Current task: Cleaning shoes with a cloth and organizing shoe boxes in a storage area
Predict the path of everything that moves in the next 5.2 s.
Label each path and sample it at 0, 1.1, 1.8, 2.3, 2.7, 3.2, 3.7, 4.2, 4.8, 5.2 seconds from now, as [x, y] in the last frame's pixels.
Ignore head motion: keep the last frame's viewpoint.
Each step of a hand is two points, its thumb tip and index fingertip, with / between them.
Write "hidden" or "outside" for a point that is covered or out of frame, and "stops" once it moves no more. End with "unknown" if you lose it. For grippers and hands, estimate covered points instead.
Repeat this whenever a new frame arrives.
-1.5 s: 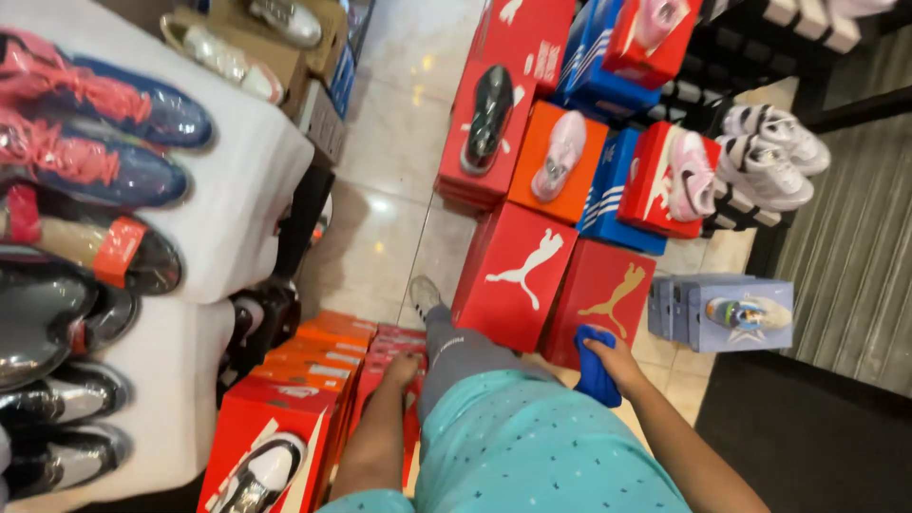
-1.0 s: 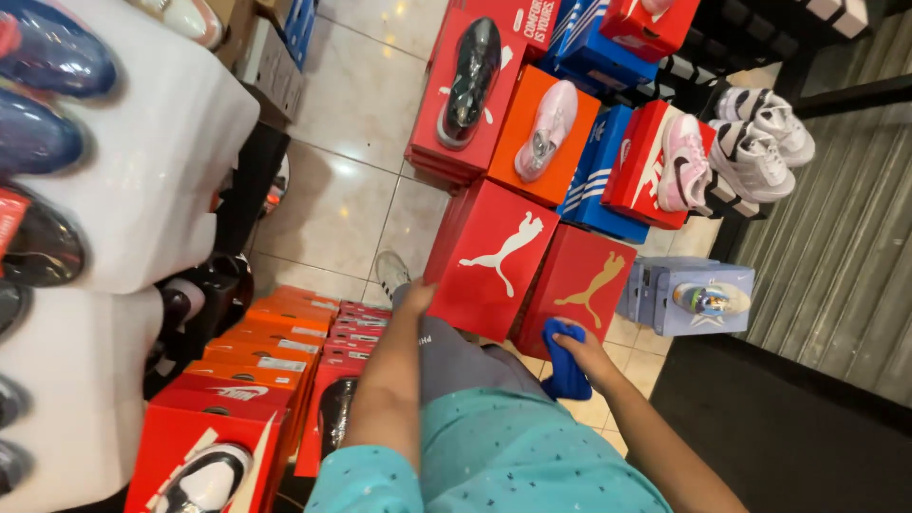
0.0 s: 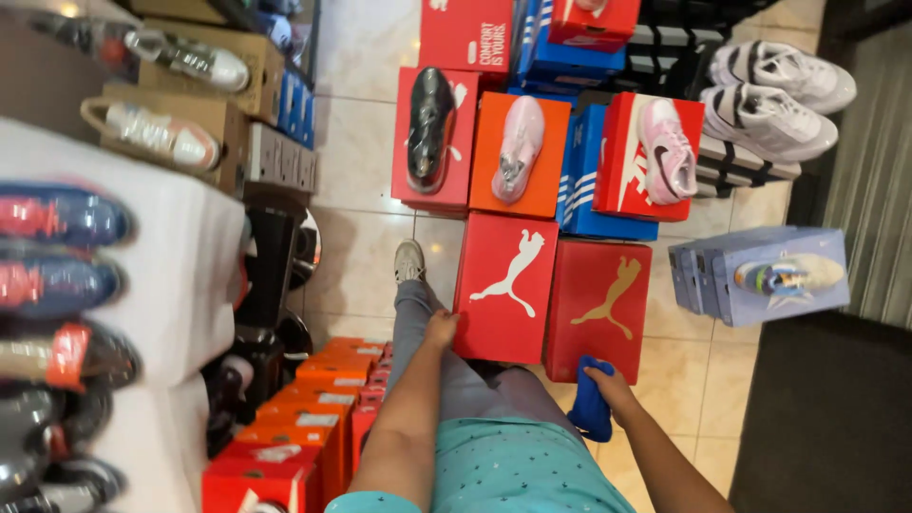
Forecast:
blue cloth: [591, 402] outside outside outside [482, 505] [466, 496] [481, 501] [457, 507] outside [427, 326]
left hand: [461, 313]/[454, 314] [482, 360]/[490, 341] [499, 392]/[509, 355] [426, 402]/[424, 400] [474, 401]/[464, 385] [473, 396]/[469, 381] [464, 398]/[451, 395] [445, 388]/[429, 384] [461, 452]/[468, 450] [407, 243]/[390, 209]
right hand: [579, 368]/[589, 362] outside outside [494, 512]/[498, 511] [485, 473]/[497, 466] [481, 460]/[483, 459] [496, 494]/[502, 493] [472, 482]/[465, 486] outside [438, 308]/[456, 296]

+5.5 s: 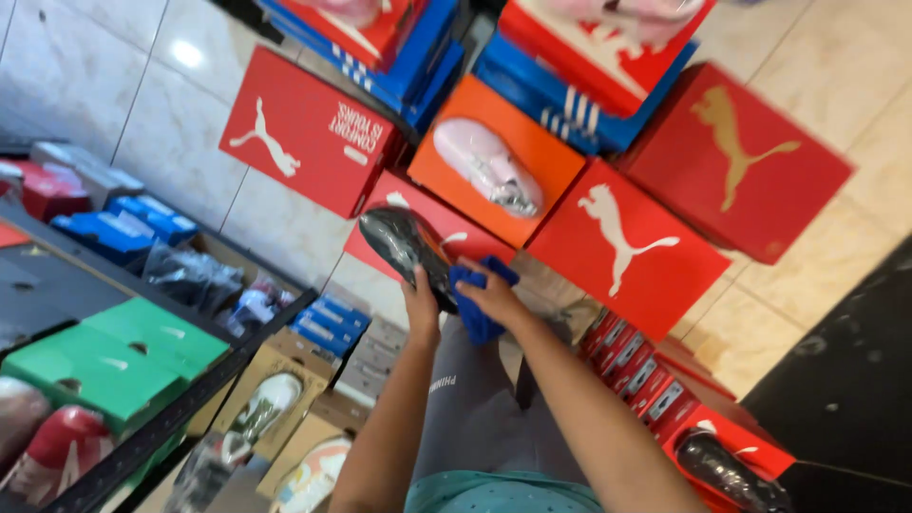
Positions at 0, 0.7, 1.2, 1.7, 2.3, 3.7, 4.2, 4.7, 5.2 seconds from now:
blue cloth: [479, 299] [765, 378] outside outside outside hidden outside outside outside
black plastic-wrapped sneaker with orange stripe: [408, 254] [713, 303] [865, 310] [844, 287] [889, 186] outside outside outside outside
left hand: [420, 258]/[410, 265] [788, 392]/[810, 261] outside outside [910, 431]/outside outside outside outside unknown
right hand: [457, 290]/[459, 263] [907, 333]/[857, 282] outside outside outside unknown

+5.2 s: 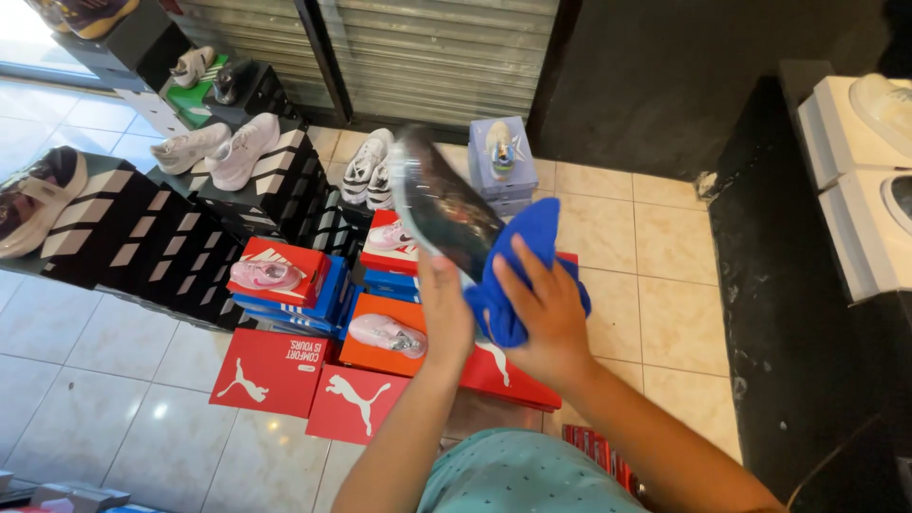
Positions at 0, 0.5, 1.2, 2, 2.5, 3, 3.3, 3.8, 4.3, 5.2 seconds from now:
blue cloth: [519, 271] [521, 271] [564, 268] [527, 271] [554, 291] [544, 314] [516, 320] [506, 248] [538, 259] [532, 332]
black plastic-wrapped sneaker with orange stripe: [447, 221] [429, 215] [513, 275] [487, 236] [497, 267] [495, 293] [484, 315] [494, 354] [493, 338] [487, 259]
left hand: [440, 242]/[423, 221] [434, 243]/[401, 232] [479, 281]/[492, 252] [481, 272]/[456, 221] [482, 293]/[487, 267] [435, 317]/[481, 301] [442, 337]/[472, 309] [464, 348]/[469, 302] [465, 366]/[473, 302] [461, 300]/[460, 248]
right hand: [491, 309]/[492, 261] [477, 329]/[454, 304] [545, 225]/[539, 229] [493, 294]/[548, 208] [537, 306]/[564, 254] [544, 344]/[542, 279] [509, 393]/[482, 366] [451, 301]/[455, 286] [532, 229]/[528, 208] [498, 386]/[508, 344]

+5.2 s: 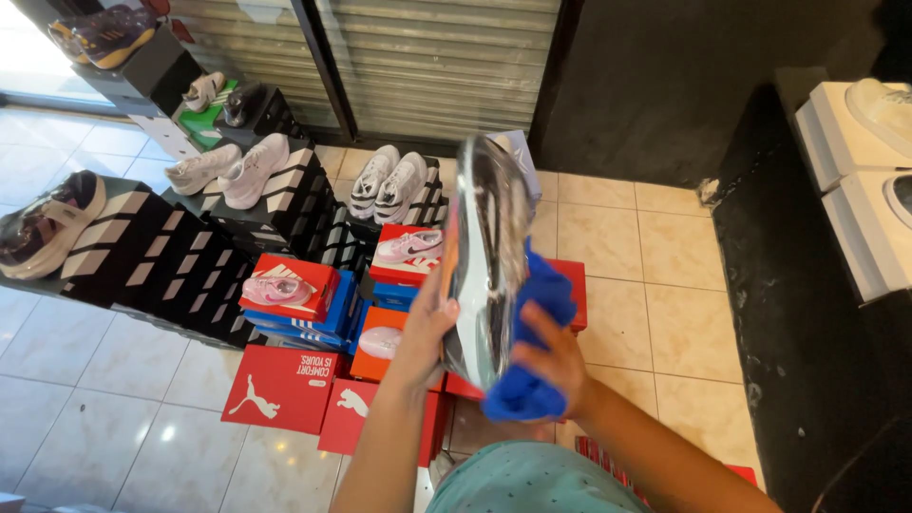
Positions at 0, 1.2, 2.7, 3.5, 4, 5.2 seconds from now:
blue cloth: [534, 335] [570, 306] [612, 332] [533, 408] [464, 433] [609, 317]
black plastic-wrapped sneaker with orange stripe: [487, 264] [508, 329] [550, 286] [554, 244] stops
red Puma shoe box with white logo: [363, 419] [363, 419] [363, 419] [363, 419] [406, 397] [548, 337]
left hand: [464, 305]/[461, 255] [499, 399]/[474, 314] [501, 267]/[500, 275] [411, 336]/[415, 333] [367, 395]/[345, 394] [514, 303]/[497, 293]
right hand: [503, 390]/[511, 347] [559, 234]/[527, 215] [602, 276]/[594, 287] [496, 390]/[499, 389] [437, 403]/[456, 404] [609, 315]/[618, 289]

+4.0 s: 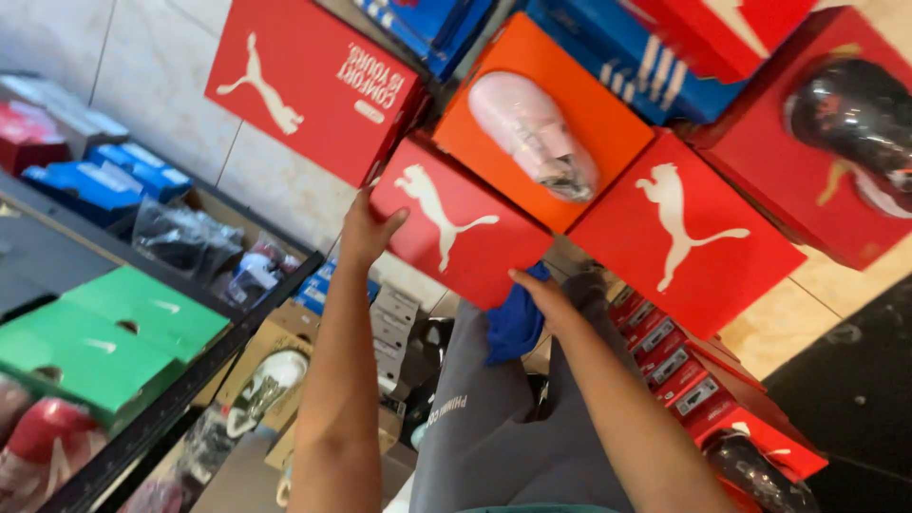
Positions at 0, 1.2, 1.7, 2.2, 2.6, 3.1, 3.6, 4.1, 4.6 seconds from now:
blue cloth: [516, 316] [863, 332] [712, 231] [683, 175] [734, 225] [778, 260] [764, 283] [749, 279] [757, 302]
red Puma shoe box with white logo: [456, 224] [704, 265] [692, 269] [659, 268] [663, 262] [676, 263] [692, 263] [708, 269] [692, 264]
left hand: [410, 213]/[377, 188] [712, 206]/[692, 168] [672, 188]/[675, 152] [642, 185]/[624, 173] [646, 179]/[627, 166] [665, 179]/[645, 166] [688, 172]/[673, 158] [677, 164]/[661, 154] [714, 204]/[695, 170]
right hand: [501, 270]/[517, 267] [876, 338]/[909, 289] [672, 254]/[696, 217] [692, 154]/[667, 173] [737, 211]/[717, 221] [767, 253]/[789, 244] [716, 299]/[751, 267] [699, 299]/[737, 267] [700, 318]/[742, 294]

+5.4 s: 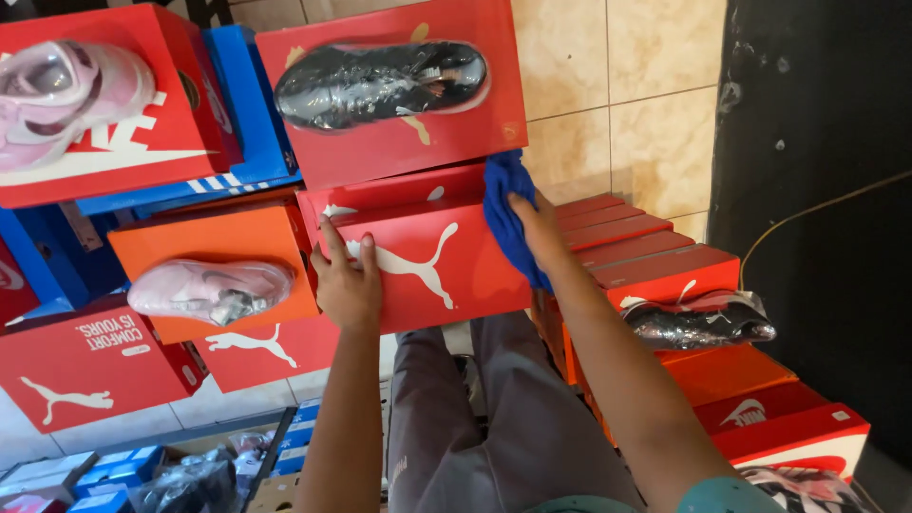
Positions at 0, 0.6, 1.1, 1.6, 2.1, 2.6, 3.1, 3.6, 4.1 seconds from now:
blue cloth: [510, 214] [429, 305] [502, 290] [500, 302] [486, 189] [348, 247] [339, 288] [407, 322] [361, 160]
red Puma shoe box with white logo: [435, 266] [440, 247] [435, 252] [442, 254] [442, 252] [447, 251] [447, 245] [444, 242] [436, 217]
left hand: [369, 236]/[321, 216] [374, 226]/[330, 208] [371, 232]/[327, 212] [380, 231]/[334, 212] [376, 222]/[332, 205] [414, 265]/[396, 233] [328, 275]/[327, 263] [340, 325]/[361, 310] [408, 183]/[368, 138]
right hand: [505, 196]/[506, 187] [475, 304]/[468, 291] [520, 271]/[510, 253] [514, 275]/[494, 274] [460, 212]/[467, 165] [459, 250]/[474, 200] [459, 245]/[475, 197] [472, 243]/[481, 192] [581, 152]/[549, 133]

